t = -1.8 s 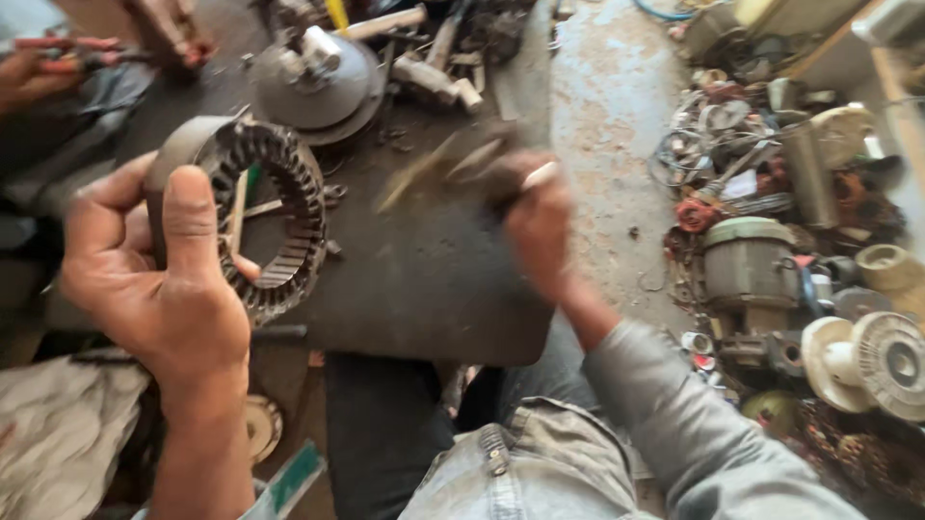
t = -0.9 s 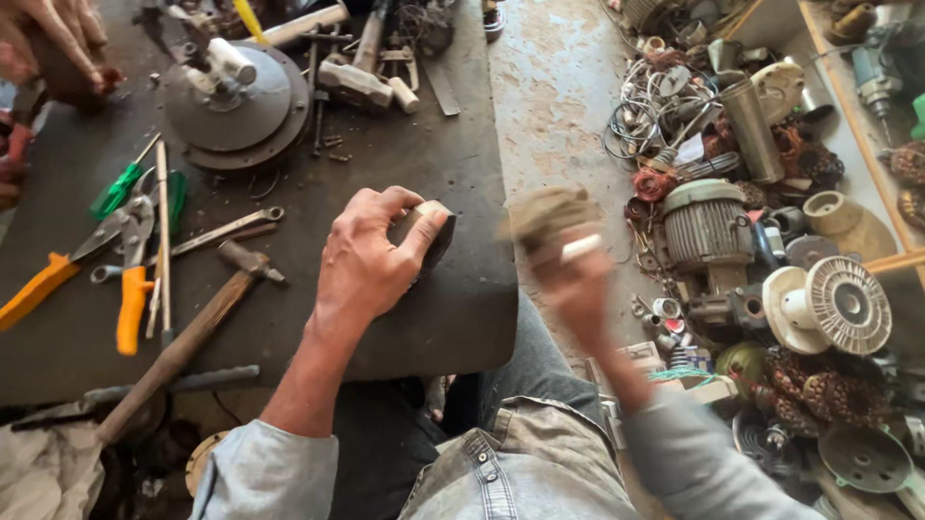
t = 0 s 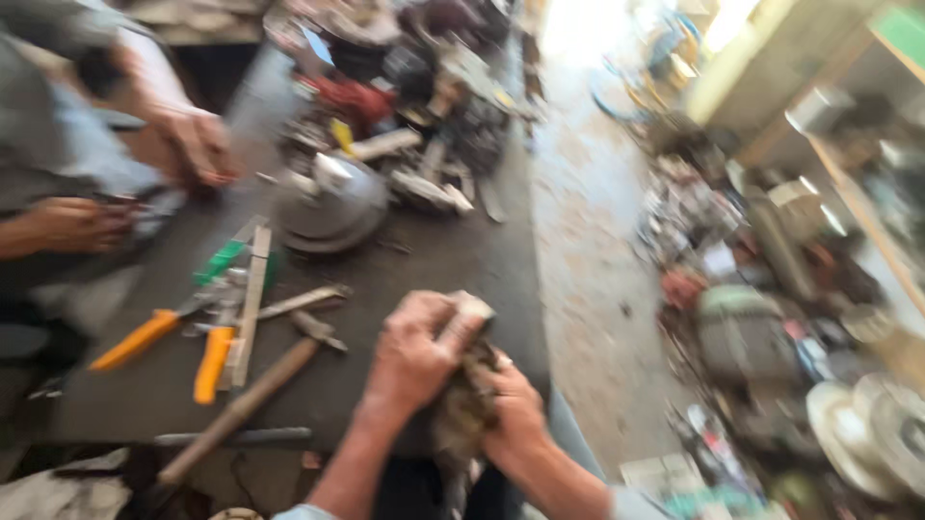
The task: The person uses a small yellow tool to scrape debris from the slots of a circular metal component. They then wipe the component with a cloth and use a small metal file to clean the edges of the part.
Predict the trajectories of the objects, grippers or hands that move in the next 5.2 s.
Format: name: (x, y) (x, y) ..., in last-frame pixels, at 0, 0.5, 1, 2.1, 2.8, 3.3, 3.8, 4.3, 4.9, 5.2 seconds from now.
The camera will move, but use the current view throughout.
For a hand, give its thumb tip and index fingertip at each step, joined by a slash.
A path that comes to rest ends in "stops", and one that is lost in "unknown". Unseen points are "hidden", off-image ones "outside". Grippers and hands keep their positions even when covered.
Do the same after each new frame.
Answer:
dirty olive cloth rag: (462, 412) (460, 403) (491, 241) (495, 249) stops
small folded piece of sandpaper: hidden hidden hidden (498, 350) (481, 394) (518, 425) (446, 375) (441, 385) (444, 379) (446, 375)
left hand: (476, 313)/(469, 299) (490, 336)/(459, 326) (484, 312)/(453, 306) (476, 340)/(490, 328) (486, 376)/(486, 365) (505, 427)/(504, 421) (477, 263)/(464, 259) (474, 262)/(464, 267) stops
right hand: (469, 369)/(462, 348) (489, 371)/(474, 351) (525, 226)/(525, 207) (522, 383)/(502, 370) (504, 403)/(503, 397) (520, 452)/(526, 429) (477, 388)/(456, 365) (459, 382)/(446, 368) (462, 368)/(451, 351) (466, 388)/(451, 369)

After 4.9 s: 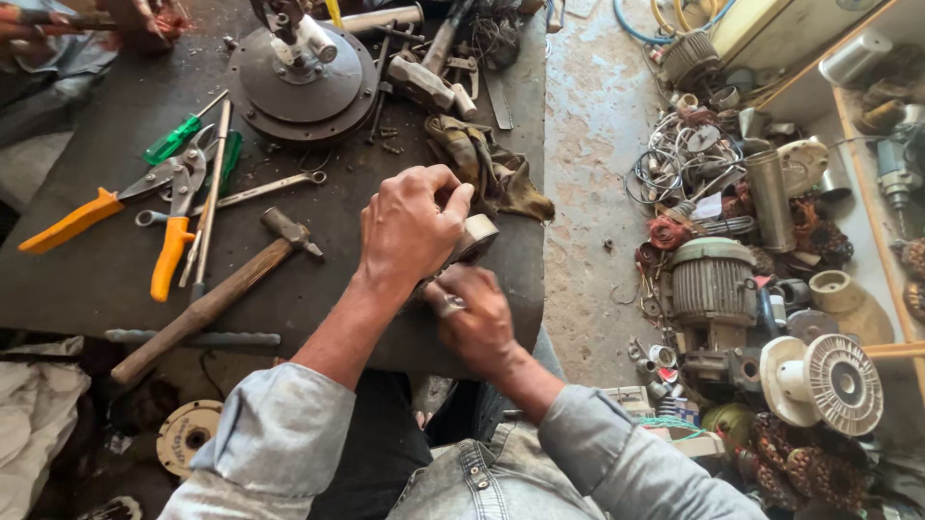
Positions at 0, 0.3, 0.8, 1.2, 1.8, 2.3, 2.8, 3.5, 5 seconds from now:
right hand: (439, 298)/(429, 279) (443, 320)/(429, 299) (444, 313)/(432, 298) (438, 303)/(430, 288) (450, 340)/(423, 296) (454, 345)/(431, 294) (439, 350)/(422, 286) (451, 357)/(439, 298) (446, 353)/(427, 297)

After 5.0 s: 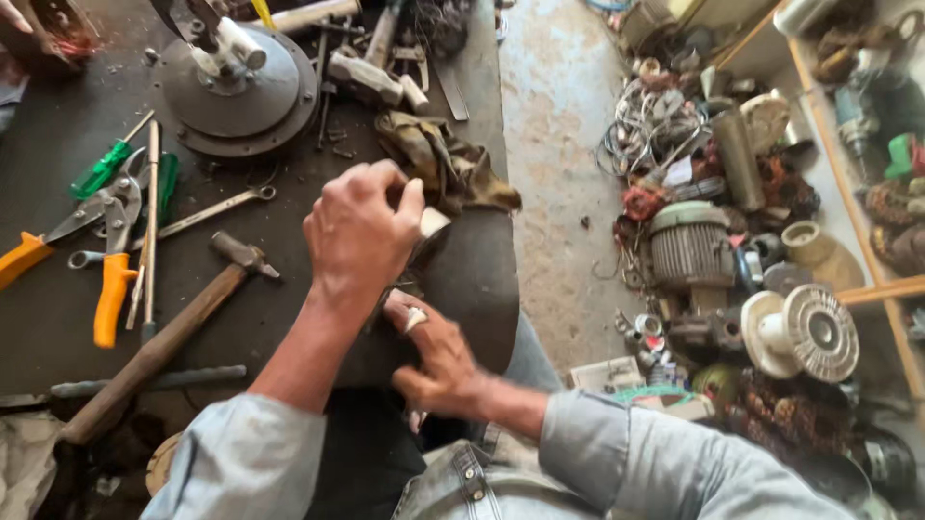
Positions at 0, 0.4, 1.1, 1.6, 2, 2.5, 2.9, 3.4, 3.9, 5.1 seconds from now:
right hand: (418, 356)/(390, 302) (416, 364)/(388, 302) (423, 346)/(388, 286) (419, 347)/(386, 289) (421, 341)/(390, 292) (427, 324)/(397, 295) (421, 333)/(386, 303) (417, 340)/(395, 301) (413, 336)/(388, 297) (428, 330)/(391, 300)

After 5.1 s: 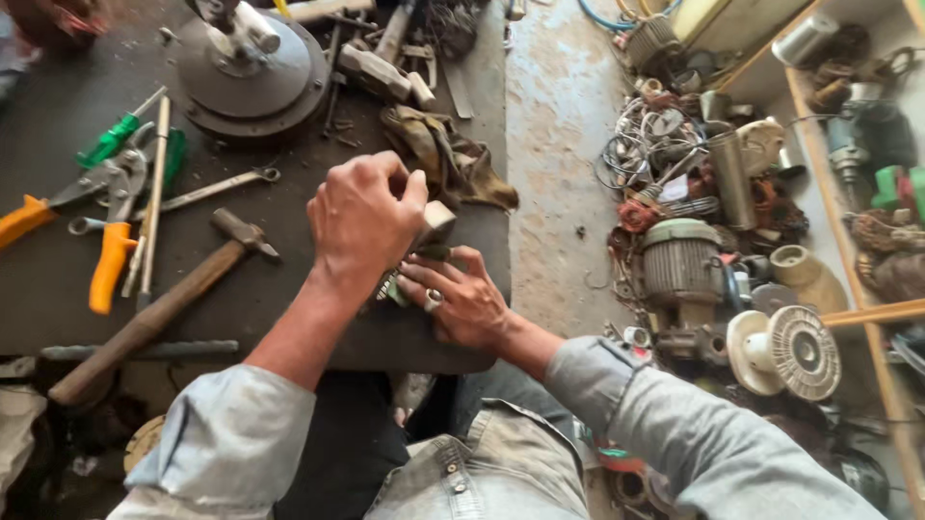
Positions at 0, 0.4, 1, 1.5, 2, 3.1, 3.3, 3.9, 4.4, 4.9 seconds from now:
right hand: (432, 318)/(399, 286) (413, 341)/(387, 283) (430, 340)/(406, 282) (435, 345)/(402, 284) (421, 340)/(397, 273) (401, 353)/(393, 276) (432, 351)/(410, 280) (440, 342)/(412, 270) (441, 339)/(400, 271) (424, 367)/(396, 284)

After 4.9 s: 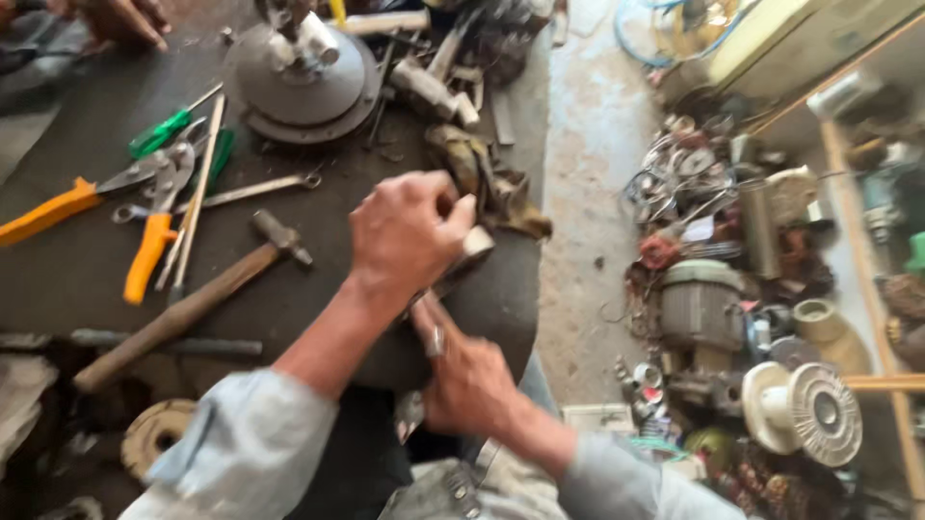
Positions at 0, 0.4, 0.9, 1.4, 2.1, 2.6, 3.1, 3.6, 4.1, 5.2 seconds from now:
slotted metal stator ring: (460, 257) (463, 241) (465, 249) (450, 242) (455, 246) (455, 253) (462, 266) (510, 275) (475, 250) (421, 285)
small folded piece of sandpaper: hidden hidden hidden hidden hidden hidden (541, 269) (534, 254) (527, 261) (465, 330)
left hand: (465, 197)/(445, 205) (474, 180)/(450, 190) (468, 186)/(446, 198) (450, 181)/(430, 189) (466, 184)/(443, 189) (463, 191)/(444, 199) (508, 255)/(469, 224) (485, 261)/(481, 249) (458, 252)/(453, 235) (470, 257)/(435, 230)
right hand: (433, 384)/(416, 296) (457, 360)/(441, 281) (414, 383)/(432, 292) (420, 376)/(421, 277) (429, 373)/(428, 282) (422, 335)/(402, 297) (536, 294)/(552, 266) (528, 302)/(547, 275) (516, 287)/(538, 261) (470, 331)/(474, 314)

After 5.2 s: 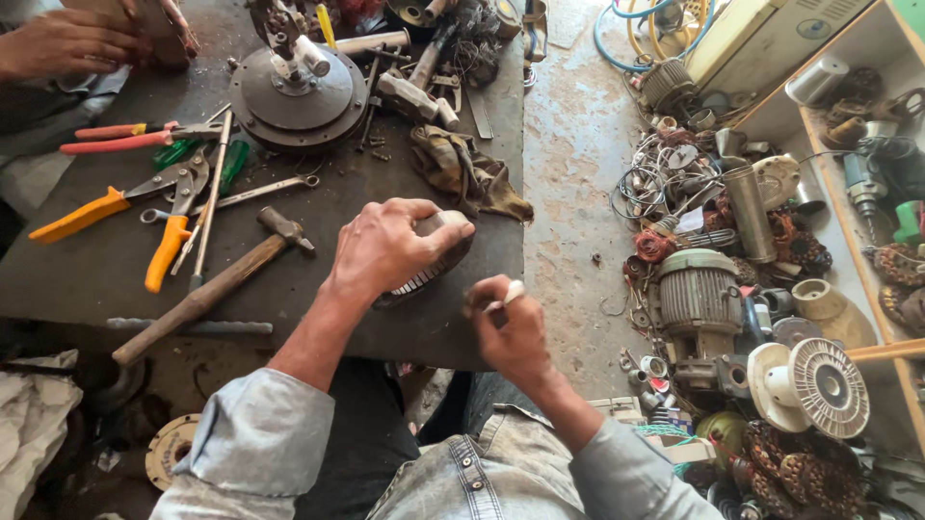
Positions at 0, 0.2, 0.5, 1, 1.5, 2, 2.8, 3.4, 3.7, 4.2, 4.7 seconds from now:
slotted metal stator ring: (426, 260) (430, 257) (433, 243) (435, 242) (449, 240) (438, 237) (436, 233) (440, 231) (434, 234) (426, 239) (424, 234)
small folded piece of sandpaper: (471, 305) (434, 312) hidden hidden hidden hidden hidden hidden hidden hidden hidden
left hand: (466, 228)/(435, 214) (465, 228)/(432, 215) (464, 231)/(432, 222) (467, 230)/(438, 227) (475, 234)/(440, 221) (465, 227)/(437, 219) (459, 225)/(428, 220) (463, 220)/(430, 219) (462, 224)/(432, 220) (455, 221)/(426, 221) (451, 216)/(423, 216)
right hand: (476, 306)/(478, 289) (457, 307)/(438, 296) (424, 299)/(409, 282) (421, 303)/(409, 287) (419, 316)/(413, 292) (427, 316)/(416, 290) (439, 312)/(419, 290) (426, 302)/(417, 288) (422, 305)/(415, 298) stops

